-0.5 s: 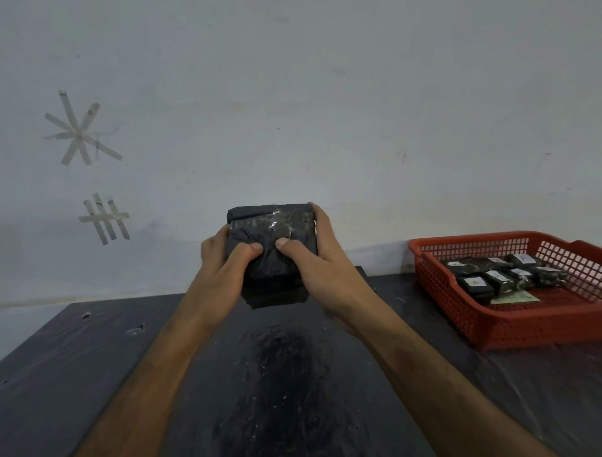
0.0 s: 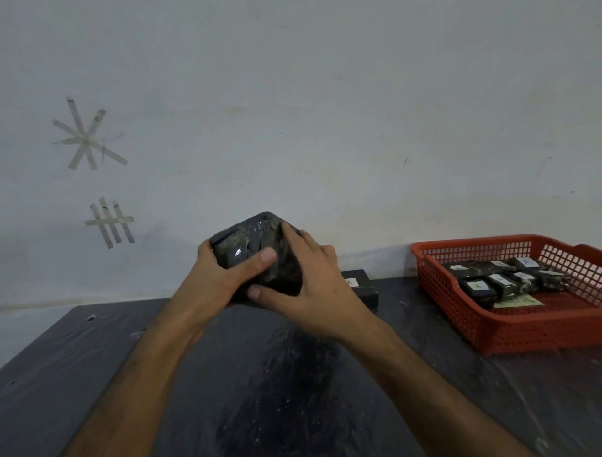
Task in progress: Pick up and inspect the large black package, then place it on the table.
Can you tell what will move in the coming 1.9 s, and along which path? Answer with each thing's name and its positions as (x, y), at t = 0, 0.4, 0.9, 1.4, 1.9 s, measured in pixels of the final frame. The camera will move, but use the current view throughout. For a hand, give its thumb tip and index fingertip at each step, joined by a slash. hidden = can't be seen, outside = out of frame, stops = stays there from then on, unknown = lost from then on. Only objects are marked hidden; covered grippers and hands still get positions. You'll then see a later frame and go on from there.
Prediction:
large black wrapped package: (258, 256) (261, 260) (276, 257) (259, 275) (268, 288)
left hand: (276, 252)/(245, 237) (239, 251)/(219, 238) (231, 288)/(216, 229) (210, 300)/(202, 252) (232, 321)/(215, 285)
right hand: (247, 286)/(279, 219) (268, 276)/(293, 212) (331, 236)/(340, 234) (306, 283)/(316, 262) (313, 293)/(317, 273)

